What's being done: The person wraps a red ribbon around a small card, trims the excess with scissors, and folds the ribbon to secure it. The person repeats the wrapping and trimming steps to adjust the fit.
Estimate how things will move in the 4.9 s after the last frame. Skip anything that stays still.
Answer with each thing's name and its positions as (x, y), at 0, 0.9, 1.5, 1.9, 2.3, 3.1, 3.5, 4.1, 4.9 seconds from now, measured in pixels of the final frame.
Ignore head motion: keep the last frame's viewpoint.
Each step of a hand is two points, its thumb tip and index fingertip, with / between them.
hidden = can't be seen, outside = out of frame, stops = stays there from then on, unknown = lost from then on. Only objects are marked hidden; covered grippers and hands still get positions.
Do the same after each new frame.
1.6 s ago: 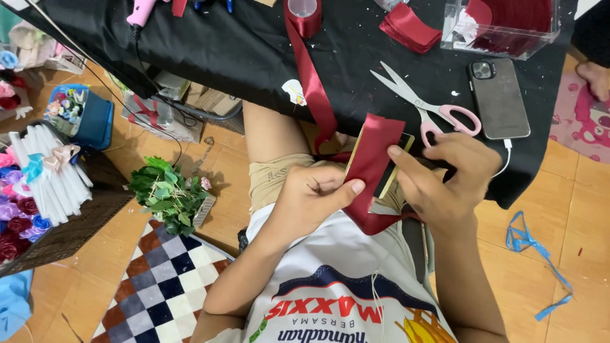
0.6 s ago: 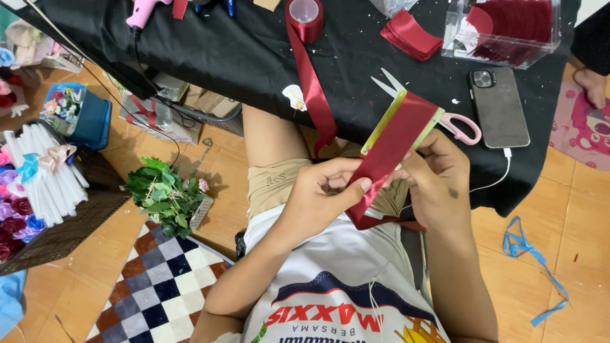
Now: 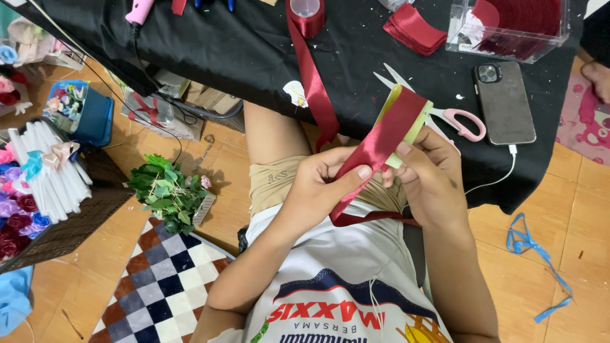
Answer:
red satin ribbon: (383, 141) (365, 155) (358, 150) (355, 158) (382, 159) (356, 163) (375, 146) (375, 146) (369, 143)
small yellow-green card with black stripe: (408, 133) (378, 153) (377, 151) (374, 148) (371, 144) (374, 164) (392, 155) (393, 150) (391, 142)
left hand: (383, 166)/(388, 147) (359, 166)/(368, 163) (358, 165)/(360, 141) (351, 160)/(352, 120) (371, 182)/(361, 134) (361, 177)/(361, 171) (370, 181)/(364, 185) (366, 184)/(361, 182) (366, 176)/(355, 179)
right hand: (400, 149)/(396, 151) (374, 167)/(362, 163) (376, 157)/(374, 158) (377, 148)/(378, 147) (408, 144)/(411, 149) (382, 150)/(383, 158) (397, 143)/(404, 139) (395, 146)/(416, 129) (392, 143)/(395, 145)

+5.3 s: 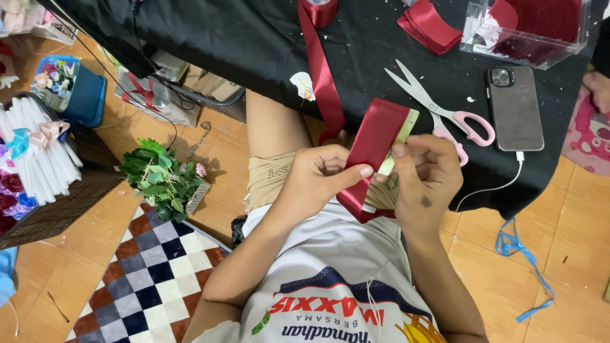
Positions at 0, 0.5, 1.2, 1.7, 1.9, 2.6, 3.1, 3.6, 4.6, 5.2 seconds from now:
red satin ribbon: (376, 138) (364, 133) (384, 139) (371, 162) (374, 140) (368, 156) (382, 143) (376, 141) (379, 155) (374, 136)
small yellow-green card with black stripe: (399, 140) (386, 137) (407, 145) (391, 155) (395, 140) (390, 147) (412, 128) (404, 124) (403, 142) (396, 138)
left hand: (376, 172)/(373, 168) (361, 168)/(358, 166) (365, 174)/(368, 165) (361, 174)/(361, 167) (365, 174)/(362, 169) (359, 173)/(355, 164) (363, 181)/(360, 174) (358, 173)/(355, 169) (367, 183)/(362, 177) (360, 172)/(363, 170)
right hand: (396, 142)/(409, 137) (384, 144)/(382, 147) (416, 137)/(418, 132) (393, 144)/(389, 142) (398, 143)/(409, 129) (388, 145)/(386, 137) (405, 140)/(410, 134) (396, 146)/(403, 132) (398, 144)/(401, 147) (399, 145)/(395, 128)

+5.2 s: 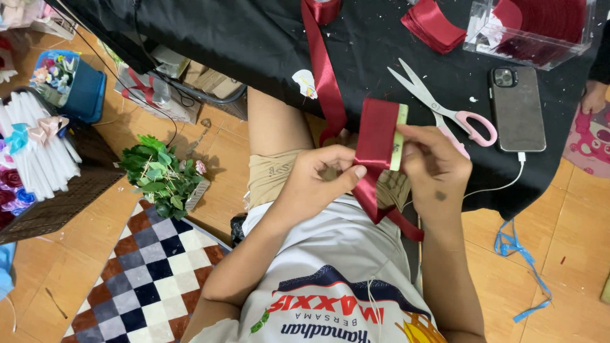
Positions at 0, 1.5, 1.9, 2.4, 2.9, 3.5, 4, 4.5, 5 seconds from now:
red satin ribbon: (376, 135) (382, 138) (368, 152) (368, 154) (382, 143) (386, 146) (355, 153) (375, 135) (376, 144)
small yellow-green card with black stripe: (398, 137) (403, 141) (391, 137) (392, 147) (404, 140) (408, 146) (378, 147) (399, 131) (399, 142)
left hand: (362, 172)/(365, 169) (373, 173)/(375, 169) (367, 180)/(365, 174) (363, 178)/(359, 174) (373, 181)/(370, 179) (373, 187)/(368, 181) (364, 165)/(365, 162) (373, 175)/(375, 165) (370, 181)/(372, 171)
right hand: (401, 144)/(398, 128) (415, 137)/(410, 131) (389, 149)/(413, 128) (390, 151)/(389, 140) (403, 140)/(407, 137) (412, 142)/(432, 110) (381, 151)/(380, 143) (402, 143)/(398, 136) (401, 142)/(398, 138)

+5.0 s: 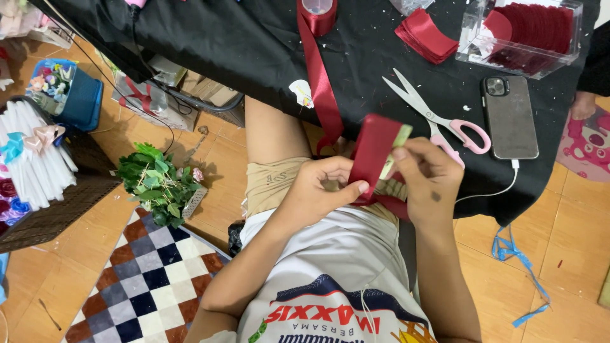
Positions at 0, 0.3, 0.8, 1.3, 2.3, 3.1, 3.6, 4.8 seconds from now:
red satin ribbon: (373, 152) (380, 146) (385, 149) (366, 161) (367, 168) (365, 169) (383, 151) (352, 156)
small yellow-green card with black stripe: (396, 151) (400, 149) (412, 142) (386, 148) (388, 155) (386, 161) (406, 148) (375, 156)
left hand: (367, 189)/(370, 179) (367, 187)/(369, 176) (368, 195)/(371, 182) (358, 190)/(361, 181) (367, 200)/(368, 182) (355, 192)/(360, 182) (365, 195)/(369, 186) (355, 173)/(342, 176)
right hand: (398, 150)/(395, 147) (412, 144)/(409, 135) (396, 151)/(400, 147) (391, 154)/(388, 146) (394, 147)/(395, 140) (387, 156)/(388, 146) (405, 146)/(413, 142) (357, 184)/(403, 125)

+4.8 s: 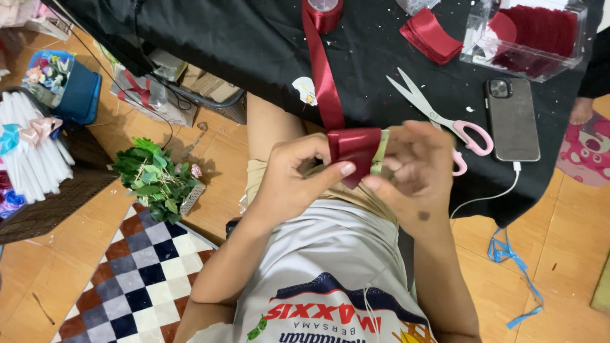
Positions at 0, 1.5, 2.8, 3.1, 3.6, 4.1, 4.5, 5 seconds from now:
red satin ribbon: (356, 152) (367, 149) (372, 138) (372, 133) (385, 136) (374, 133) (371, 138) (370, 152)
small yellow-green card with black stripe: (379, 152) (394, 147) (391, 148) (388, 146) (405, 146) (398, 130) (391, 149) (398, 154)
left hand: (359, 169)/(346, 172) (362, 175)/(359, 167) (356, 174)/(356, 166) (353, 168)/(354, 159) (361, 163)/(362, 171) (357, 163)/(360, 158) (354, 160)/(361, 162) (361, 169)/(367, 169)
right hand: (360, 180)/(408, 122) (392, 147)/(394, 150) (395, 145)/(418, 129) (392, 152)/(413, 144) (402, 145)/(408, 149) (396, 142)/(395, 133) (397, 148)/(391, 142) (409, 150)/(409, 141)

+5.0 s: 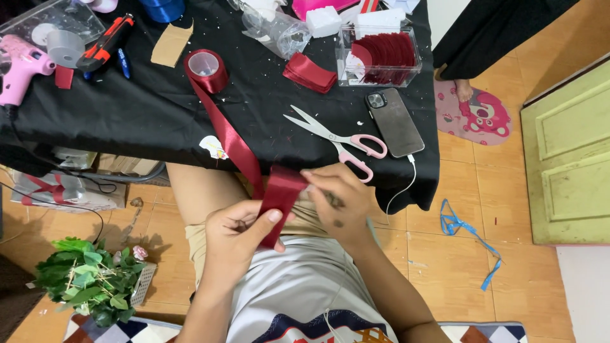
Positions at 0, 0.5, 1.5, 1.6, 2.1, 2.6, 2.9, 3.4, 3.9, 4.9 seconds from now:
red satin ribbon: (280, 194) (272, 181) (295, 188) (297, 187) (293, 198) (245, 196) (239, 189) (221, 163) (232, 174) (275, 199)
small yellow-green card with black stripe: (304, 189) (292, 180) (311, 196) (314, 195) (312, 205) (259, 197) (258, 190) (246, 158) (254, 170) (288, 216)
pink-handled scissors: (336, 139) (336, 139) (336, 139) (336, 139) (336, 139) (338, 143) (343, 147) (336, 219) (318, 214) (330, 215)
left hand: (276, 212)/(283, 210) (278, 211)/(282, 206) (284, 212)/(283, 201) (285, 209)/(288, 202) (294, 216)/(298, 193) (244, 206)/(258, 196) (247, 202)/(252, 187) (239, 178)/(231, 162) (239, 187)/(244, 171) (266, 221)/(273, 210)
right hand: (314, 182)/(308, 175) (299, 192)/(288, 173) (316, 178)/(313, 183) (319, 178)/(318, 186) (311, 192)/(308, 183) (358, 177)/(358, 139) (352, 180)/(355, 150) (365, 266)/(329, 215) (356, 250)/(315, 223) (368, 236)/(321, 231)

